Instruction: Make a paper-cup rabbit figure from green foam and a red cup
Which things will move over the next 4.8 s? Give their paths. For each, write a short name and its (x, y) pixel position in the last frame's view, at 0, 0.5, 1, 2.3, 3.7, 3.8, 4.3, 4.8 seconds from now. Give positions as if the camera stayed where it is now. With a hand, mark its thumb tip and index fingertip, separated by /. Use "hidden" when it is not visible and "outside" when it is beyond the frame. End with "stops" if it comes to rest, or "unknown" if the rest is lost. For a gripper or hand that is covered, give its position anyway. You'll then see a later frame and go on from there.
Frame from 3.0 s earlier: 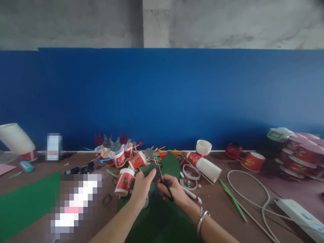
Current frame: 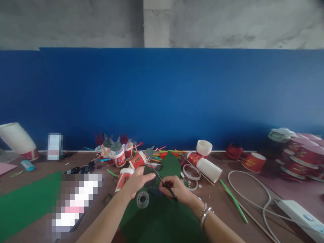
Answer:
rounded gray foam piece: (151, 174) (153, 176) (154, 177) (155, 168) (153, 169) stops
right hand: (159, 189)/(162, 193) (160, 192)/(162, 194) (159, 183)/(160, 185) (157, 184)/(161, 184) (156, 185)/(160, 184) (156, 185)/(161, 185) stops

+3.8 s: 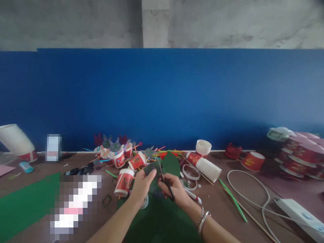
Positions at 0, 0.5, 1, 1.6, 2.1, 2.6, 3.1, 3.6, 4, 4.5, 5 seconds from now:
rounded gray foam piece: (152, 169) (151, 168) (151, 170) (151, 171) (149, 172) (149, 174) (149, 176) stops
right hand: (155, 185)/(160, 185) (156, 184)/(161, 186) (156, 185)/(161, 187) (158, 186)/(160, 187) (159, 187)/(161, 190) stops

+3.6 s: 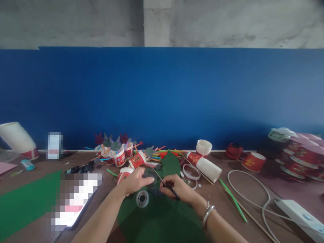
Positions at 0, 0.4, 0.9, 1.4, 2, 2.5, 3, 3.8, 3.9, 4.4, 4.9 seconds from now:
black-handled scissors: (165, 183) (165, 182) (164, 183) (165, 183) (166, 174) (163, 180) (163, 179) (164, 177) (163, 179) stops
rounded gray foam piece: (149, 175) (149, 174) (149, 174) (150, 176) (156, 171) (153, 170) stops
left hand: (155, 178)/(152, 180) (153, 176)/(147, 177) (154, 177)/(151, 177) (155, 181)/(151, 181) (158, 170)/(161, 168) (157, 168)/(157, 167) (157, 169)/(157, 168) unknown
right hand: (160, 190)/(162, 192) (160, 188)/(161, 189) (159, 189)/(161, 191) (160, 188)/(162, 190) (160, 179)/(163, 180) (155, 187)/(158, 185) (156, 186)/(159, 187) (155, 183)/(159, 183) (155, 185)/(158, 184) stops

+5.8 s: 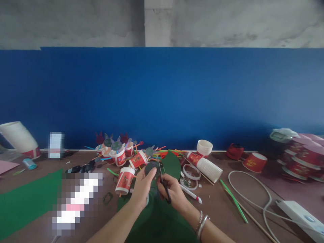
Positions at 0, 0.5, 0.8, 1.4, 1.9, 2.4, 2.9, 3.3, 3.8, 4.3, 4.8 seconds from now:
black-handled scissors: (163, 180) (162, 180) (163, 180) (163, 180) (163, 180) (163, 180) (163, 180) (164, 181) (164, 182) (166, 175) (175, 166)
rounded gray foam piece: (152, 169) (153, 169) (153, 169) (153, 170) (151, 169) (151, 170) (151, 171) (151, 172) (151, 173) (153, 176) (164, 166)
left hand: (156, 168)/(158, 168) (157, 169)/(158, 169) (158, 170)/(159, 169) (157, 169)/(159, 169) (157, 170)/(158, 167) (157, 171)/(160, 168) (157, 173)/(159, 167) (157, 174)/(158, 167) (156, 176)/(157, 169) (158, 179)/(161, 175) (156, 173)/(156, 172)
right hand: (155, 184)/(158, 186) (155, 184)/(158, 186) (155, 185)/(159, 186) (155, 185)/(159, 186) (156, 185)/(160, 187) (156, 187)/(160, 187) (157, 187)/(161, 188) (157, 189)/(161, 188) (157, 189)/(162, 190) (160, 180)/(162, 182) (170, 167)/(172, 171)

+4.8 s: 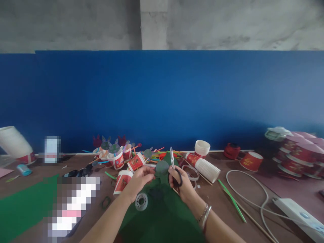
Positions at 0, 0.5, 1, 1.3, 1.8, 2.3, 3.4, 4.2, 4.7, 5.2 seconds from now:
black-handled scissors: (174, 167) (164, 179) (164, 179) (162, 188) (161, 186) (172, 174) (159, 181) (159, 183) (159, 189) (168, 178)
rounded gray foam piece: (162, 168) (157, 174) (152, 180) (149, 184) (149, 184) (149, 184) hidden hidden hidden hidden
gray foam scrap: hidden hidden hidden hidden hidden (164, 179) (150, 167) (149, 168) (148, 177) (154, 182)
left hand: (155, 175)/(154, 174) (145, 185)/(146, 185) (143, 185)/(145, 186) (142, 183)/(144, 185) (143, 183)/(145, 184) (143, 182)/(145, 185) (153, 171)/(152, 178) (154, 172)/(154, 172) (148, 168)/(151, 166) (153, 172)/(157, 168)
right hand: (169, 168)/(170, 173) (168, 187)/(163, 179) (171, 188)/(164, 181) (170, 195)/(164, 186) (166, 197)/(161, 185) (172, 184)/(168, 175) (153, 187)/(156, 190) (152, 187)/(157, 192) (152, 194)/(157, 198) (159, 180)/(162, 176)

